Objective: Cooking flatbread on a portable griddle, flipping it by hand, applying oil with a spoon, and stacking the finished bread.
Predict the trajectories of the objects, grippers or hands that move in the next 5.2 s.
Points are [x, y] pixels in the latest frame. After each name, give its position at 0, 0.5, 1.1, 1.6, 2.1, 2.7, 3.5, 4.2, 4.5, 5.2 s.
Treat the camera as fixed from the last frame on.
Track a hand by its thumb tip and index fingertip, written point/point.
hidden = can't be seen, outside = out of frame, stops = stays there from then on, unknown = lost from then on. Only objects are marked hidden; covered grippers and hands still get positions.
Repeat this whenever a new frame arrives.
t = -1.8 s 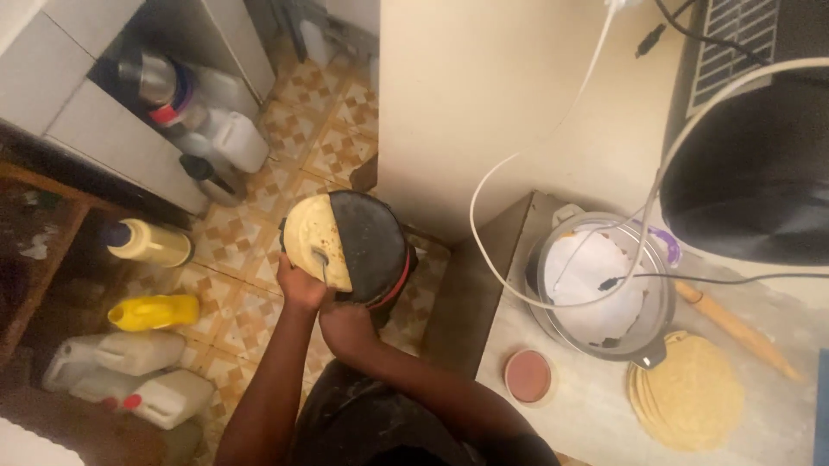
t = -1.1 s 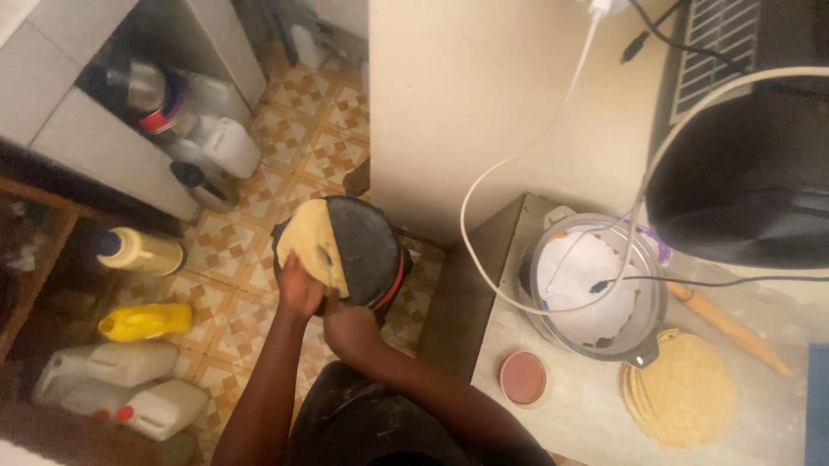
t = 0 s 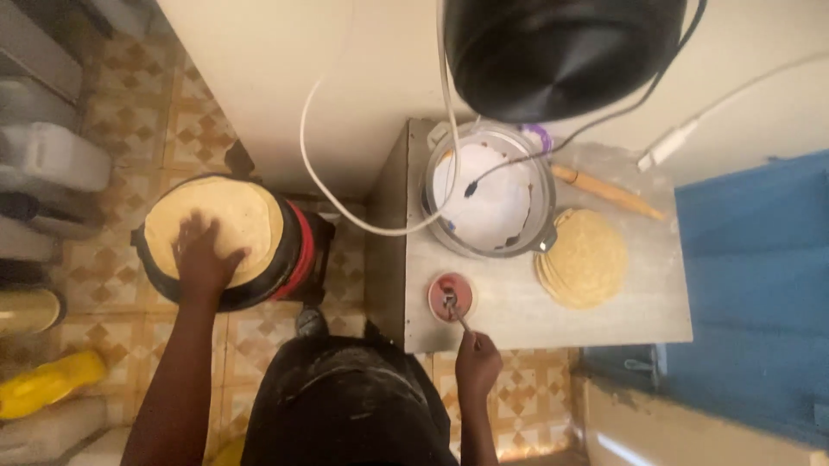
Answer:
metal spoon: [460, 318] [462, 319] [435, 285] [294, 231] [289, 236] [283, 242] [282, 246] hidden hidden [276, 251]
pale round flatbread: [214, 230] [212, 237] [210, 241] [202, 246] [169, 251] [211, 238] [209, 244] [67, 288] [25, 348] [17, 377]
brown-spotted round flatbread: hidden hidden hidden hidden hidden hidden hidden hidden [189, 198] [186, 255]
pale round flatbread: hidden hidden hidden hidden hidden hidden hidden [189, 251] [191, 201] [215, 303]
left hand: [246, 251]/[213, 219] [237, 262]/[222, 224] [249, 272]/[224, 234] [208, 258]/[207, 236] [157, 254]/[179, 235] [256, 255]/[219, 223] [269, 260]/[261, 239] [14, 318]/[35, 309] outside outside
right hand: [471, 341]/[465, 352] [482, 352]/[466, 344] [453, 320]/[441, 315] [308, 241]/[311, 258] [227, 295]/[234, 299] [296, 255]/[295, 257] [298, 252]/[293, 254] [232, 230]/[262, 247] [235, 220]/[275, 240] [298, 263]/[287, 274]

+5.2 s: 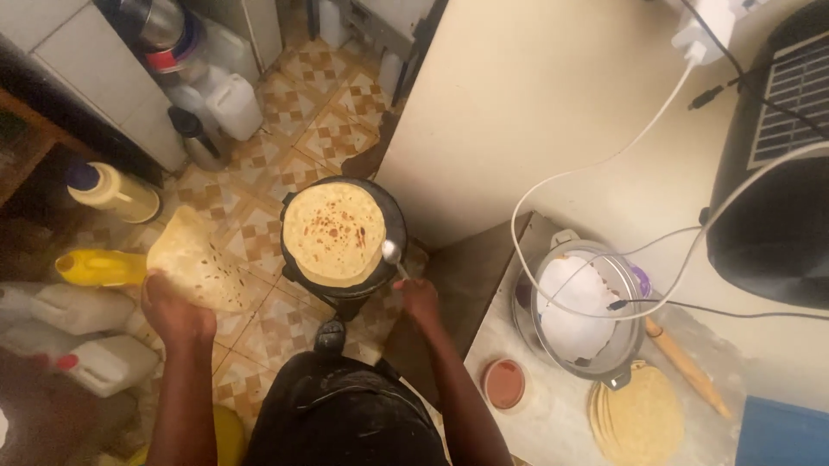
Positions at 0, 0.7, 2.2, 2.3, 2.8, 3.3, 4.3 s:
metal spoon: [398, 263] hidden [416, 288] [415, 292] [419, 287] [435, 289] [545, 411]
pale round flatbread: [197, 261] [211, 280] [342, 232] [343, 234] [352, 235] [344, 234] [360, 235]
left hand: [161, 274]/[168, 260] [160, 271]/[189, 251] [336, 278]/[338, 260] [331, 250]/[327, 235] [333, 207]/[321, 204] [356, 247]/[338, 220] [358, 239]/[352, 223]
right hand: [411, 282]/[393, 286] [368, 241]/[370, 250] [421, 312]/[412, 328] [421, 316]/[411, 332] [425, 313]/[417, 326] [442, 316]/[429, 322] [565, 441]/[553, 434]

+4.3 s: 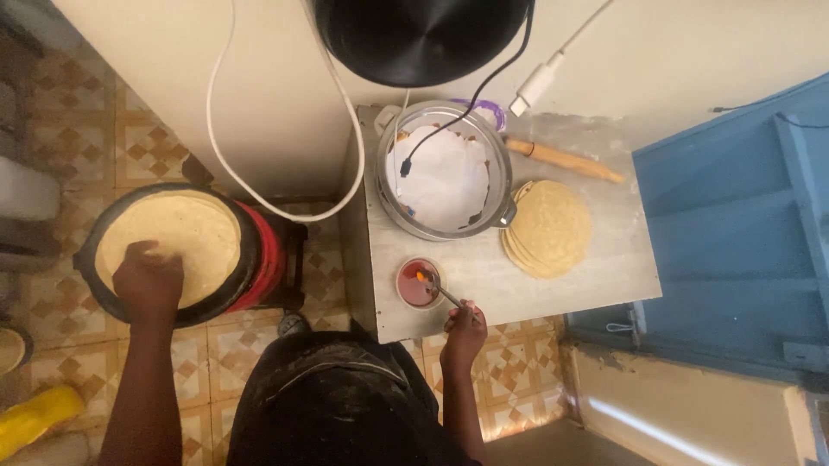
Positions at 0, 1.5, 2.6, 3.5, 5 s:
metal spoon: [442, 290] [246, 236] [427, 301] [240, 227] [254, 235]
pale round flatbread: [170, 249] [137, 264] [158, 264] [140, 274] [170, 244]
left hand: [171, 254]/[151, 242] [170, 269]/[136, 252] [174, 289]/[153, 268] [123, 293]/[134, 295] [202, 273]/[171, 235]
right hand: [469, 304]/[457, 304] [268, 230]/[265, 236] [448, 315]/[442, 311] [271, 223]/[266, 226] [277, 233]/[268, 231]

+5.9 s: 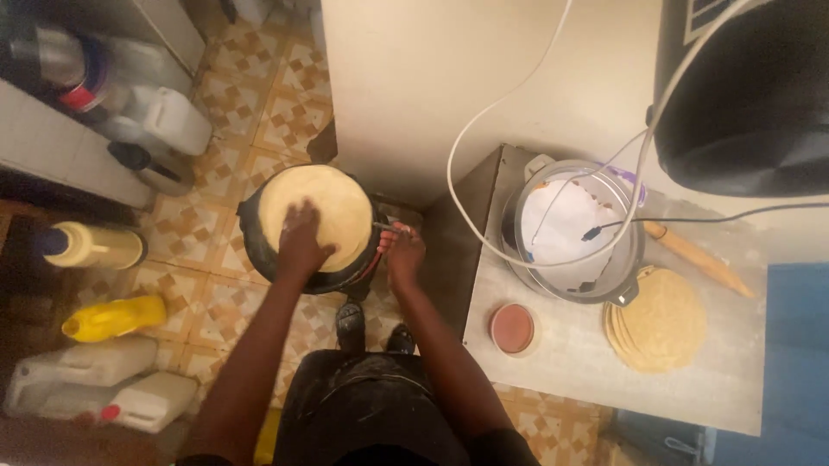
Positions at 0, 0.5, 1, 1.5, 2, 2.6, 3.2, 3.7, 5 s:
metal spoon: [385, 227] [378, 230] [371, 235] [384, 240] [311, 246] [461, 282] [554, 365] [546, 363] [402, 234]
pale round flatbread: [315, 217] [286, 224] [306, 230] [312, 229] [288, 226] [317, 230] [320, 225] [327, 232] [310, 239]
left hand: [334, 252]/[316, 213] [267, 230]/[288, 215] [337, 234]/[308, 212] [330, 245]/[308, 209] [260, 236]/[283, 217] [337, 255]/[331, 215] [324, 258]/[330, 215] [308, 258]/[303, 238] [304, 274]/[282, 235]
right hand: [405, 232]/[395, 227] [320, 276]/[320, 271] [379, 243]/[370, 240] [407, 245]/[398, 239] [320, 285]/[315, 274] [482, 309]/[478, 297] [581, 394]/[566, 382] [574, 393]/[563, 381] [427, 242]/[417, 239]

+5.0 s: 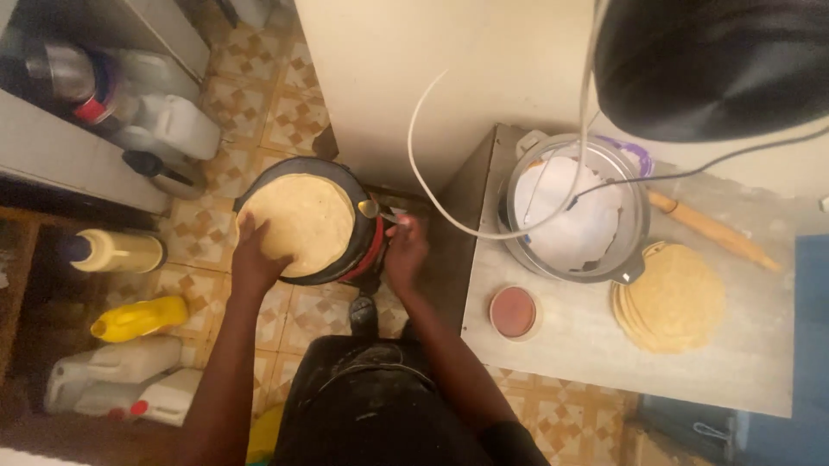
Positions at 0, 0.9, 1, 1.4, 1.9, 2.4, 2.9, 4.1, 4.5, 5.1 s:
metal spoon: [383, 215] [319, 239] [340, 230] [381, 220] [375, 216] [323, 253] hidden [415, 230] [504, 309] [534, 339]
pale round flatbread: [295, 224] [264, 212] [287, 215] [311, 210] [294, 208] [277, 202] [291, 216] [317, 218] [302, 218] [320, 221]
left hand: [291, 259]/[268, 222] [285, 205]/[292, 207] [311, 208]/[312, 201] [330, 234]/[302, 199] [317, 242]/[293, 204] [260, 227]/[284, 207] [297, 214]/[292, 205] [321, 242]/[319, 201] [327, 247]/[308, 205] [280, 277]/[284, 276]
right hand: [408, 221]/[399, 219] [313, 242]/[313, 236] [337, 236]/[333, 230] [400, 221]/[389, 220] [397, 219]/[387, 214] [327, 259]/[326, 250] [343, 254]/[339, 240] [452, 246]/[438, 236] [542, 347]/[524, 338] [542, 347]/[568, 344]

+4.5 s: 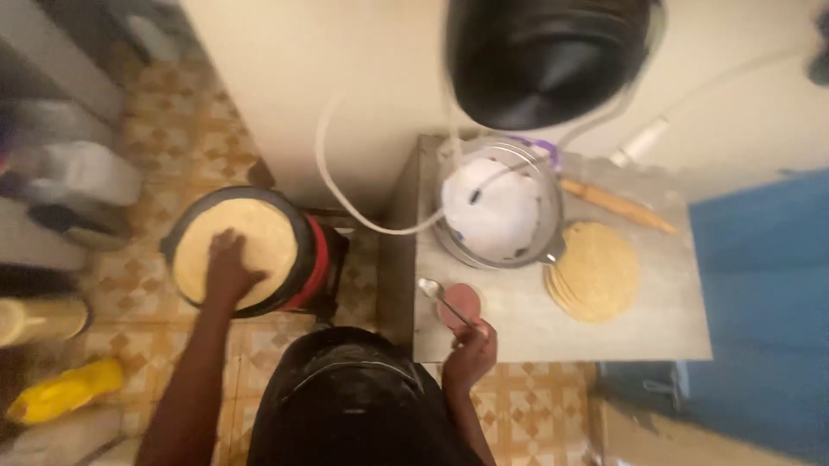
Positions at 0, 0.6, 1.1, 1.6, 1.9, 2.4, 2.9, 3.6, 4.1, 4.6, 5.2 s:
metal spoon: [447, 306] [481, 328] stops
left hand: [266, 278]/[240, 238] [215, 315]/[220, 313] [272, 252]/[233, 240] [267, 269]/[234, 236] [238, 268]/[258, 235] [235, 263]/[263, 242] [252, 273]/[271, 242] [248, 232]/[251, 216] [269, 235]/[236, 214] [255, 249]/[221, 222] [249, 243]/[220, 222]
right hand: [481, 332]/[464, 328] [481, 333]/[503, 325] [314, 371]/[304, 348] [367, 375]/[360, 360] [360, 365]/[360, 360] [354, 362]/[351, 353] [358, 361]/[353, 342] [364, 352]/[361, 334] [371, 349]/[370, 331] [365, 354]/[361, 336] [359, 341]/[359, 327]

